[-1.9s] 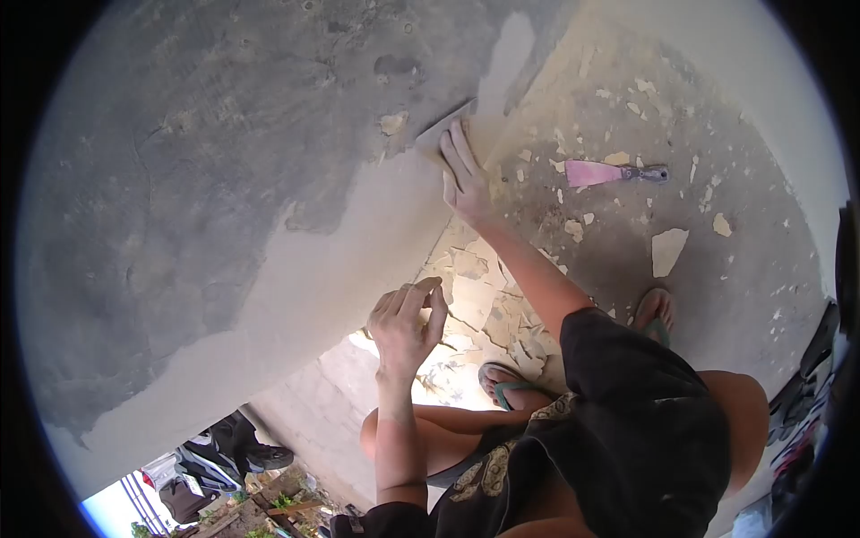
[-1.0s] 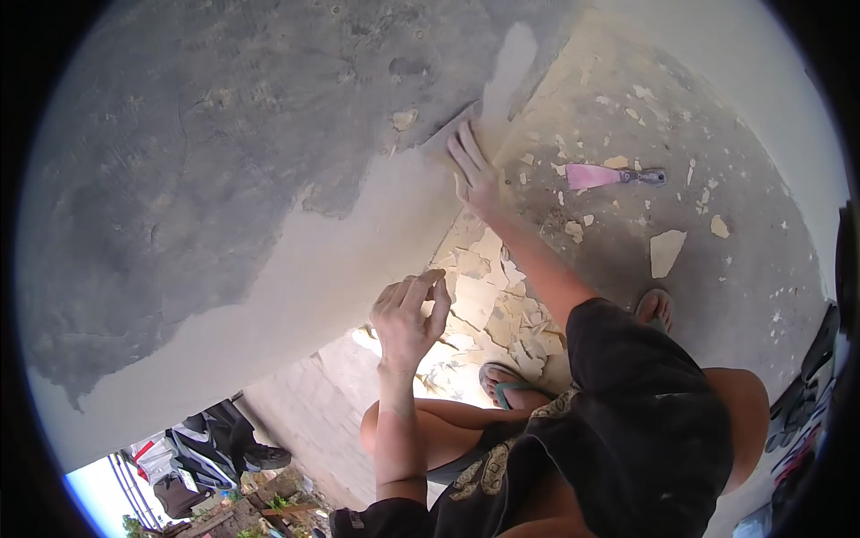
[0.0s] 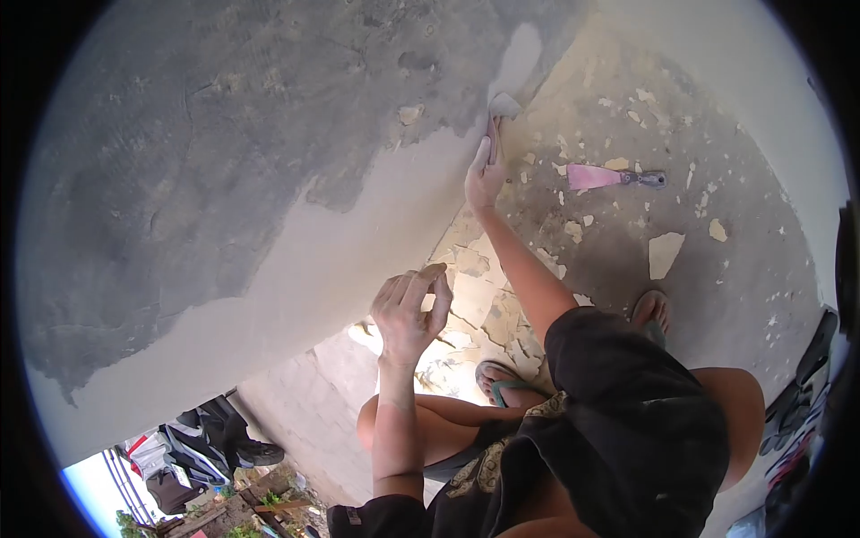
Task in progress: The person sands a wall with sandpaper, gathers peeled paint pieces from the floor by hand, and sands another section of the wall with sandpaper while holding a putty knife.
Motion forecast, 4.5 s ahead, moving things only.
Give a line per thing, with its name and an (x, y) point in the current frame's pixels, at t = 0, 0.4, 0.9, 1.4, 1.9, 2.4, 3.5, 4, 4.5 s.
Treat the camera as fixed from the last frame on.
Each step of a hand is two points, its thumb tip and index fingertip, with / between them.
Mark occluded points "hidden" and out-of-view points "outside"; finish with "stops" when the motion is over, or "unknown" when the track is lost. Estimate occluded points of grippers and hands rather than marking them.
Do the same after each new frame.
sheet of sandpaper: (503, 109) (495, 117) (468, 126) (460, 113) (414, 140) (373, 161) (465, 77) (388, 142) (380, 160)
left hand: (434, 279)/(440, 272) (405, 279)/(408, 270) (399, 281)/(404, 276) (391, 297)/(394, 290) (403, 289)/(410, 282) (396, 282)/(399, 275) (373, 309)/(375, 301) (369, 318)/(371, 309) (380, 304)/(381, 298)
right hand: (486, 138)/(490, 118) (471, 144)/(472, 126) (446, 160)/(453, 138) (433, 156)/(434, 134) (408, 181)/(408, 150) (432, 163)/(429, 136) (434, 124)/(432, 93) (392, 177)/(375, 151) (376, 200)/(370, 171)

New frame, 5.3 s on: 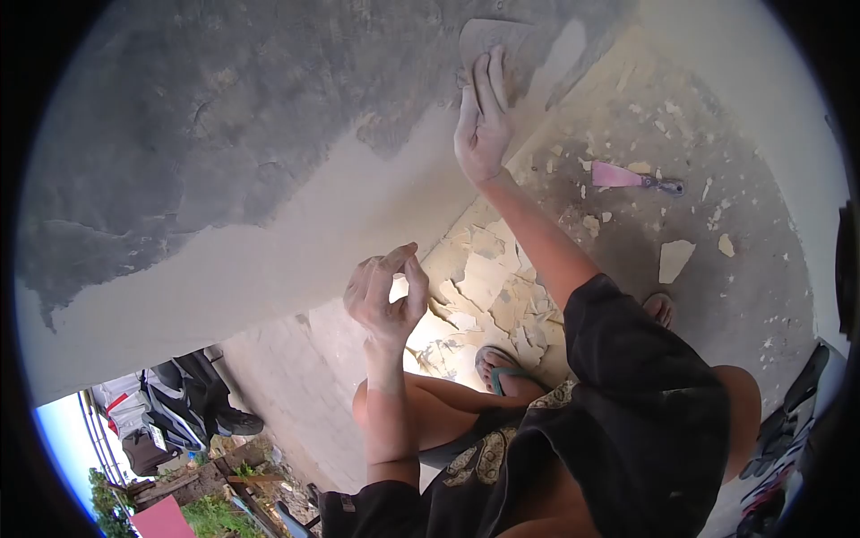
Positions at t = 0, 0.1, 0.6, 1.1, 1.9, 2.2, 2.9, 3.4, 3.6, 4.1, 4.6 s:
sheet of sandpaper: (492, 51) (407, 138) (407, 159) (377, 188) (358, 169) (466, 25) (396, 175) (381, 160) (360, 148) (388, 179) (388, 191)
right hand: (467, 92)/(471, 59) (417, 157)/(402, 132) (423, 175)/(401, 156) (403, 196)/(377, 185) (375, 189)/(351, 169) (437, 80)/(426, 45) (414, 190)/(394, 178) (392, 183)/(369, 167) (381, 180)/(353, 161) (394, 200)/(372, 187) (395, 195)/(374, 185)

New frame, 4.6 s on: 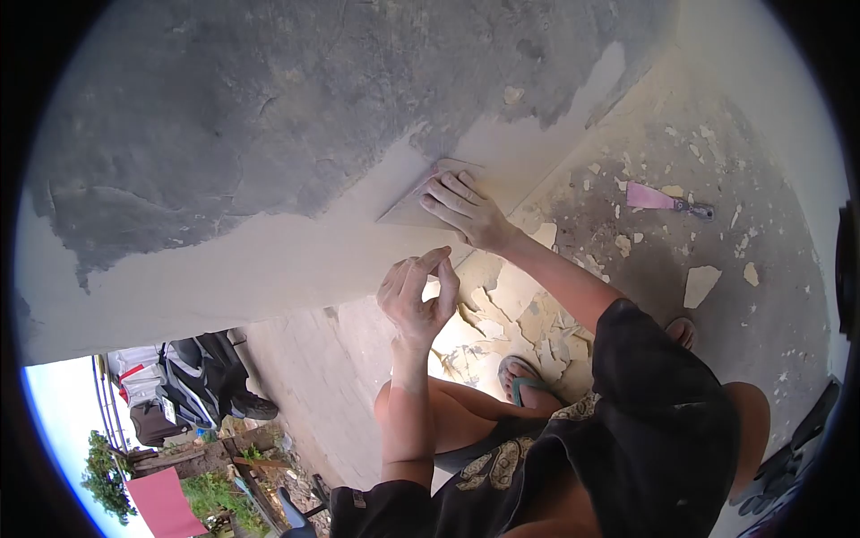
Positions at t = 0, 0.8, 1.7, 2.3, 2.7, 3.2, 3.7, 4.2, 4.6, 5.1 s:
sheet of sandpaper: (433, 196) (366, 180) (361, 202) (427, 137) (401, 183) (504, 100) (602, 52) (617, 54) (615, 67) (622, 74)
left hand: (440, 258)/(443, 250) (445, 272)/(444, 267) (463, 273)/(466, 268) (449, 270)/(454, 264) (447, 270)/(451, 265) (444, 275)/(447, 269) (449, 272)/(454, 265) (456, 270)/(462, 263) (457, 270)/(464, 263) (485, 251)/(493, 244)
right hand: (439, 201)/(420, 190) (382, 207)/(364, 177) (384, 220)/(361, 198) (450, 151)/(431, 125) (425, 200)/(403, 180) (509, 120)/(500, 95) (533, 109)/(537, 81) (580, 80)/(582, 60) (574, 90)/(581, 69) (580, 84)/(577, 70)

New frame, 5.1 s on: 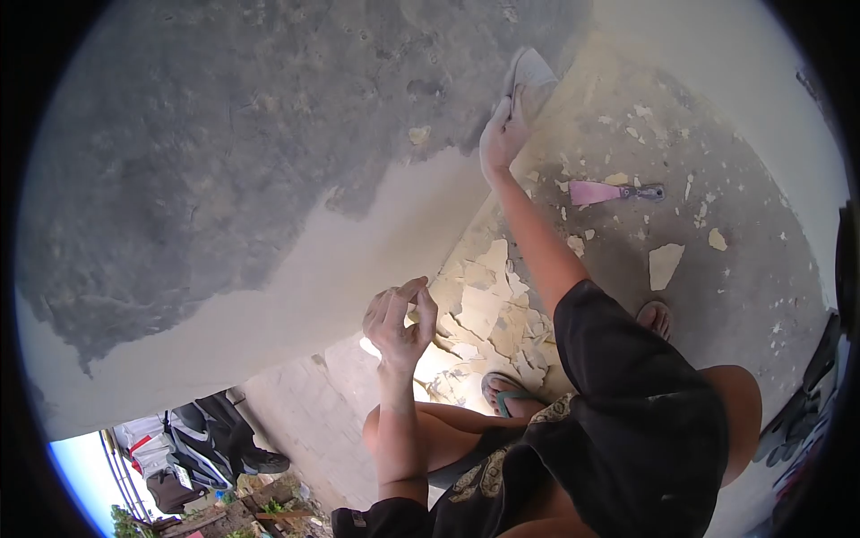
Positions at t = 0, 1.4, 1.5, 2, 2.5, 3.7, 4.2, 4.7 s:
sheet of sandpaper: (532, 78) (402, 121) (435, 120) (513, 99) (528, 110) (554, 41) (544, 32) (481, 145)
right hand: (491, 100)/(487, 86) (421, 157)/(419, 126) (437, 152)/(437, 123) (480, 126)/(483, 107) (499, 128)/(502, 114) (522, 62)/(521, 54) (518, 58)/(521, 45) (479, 174)/(476, 157)

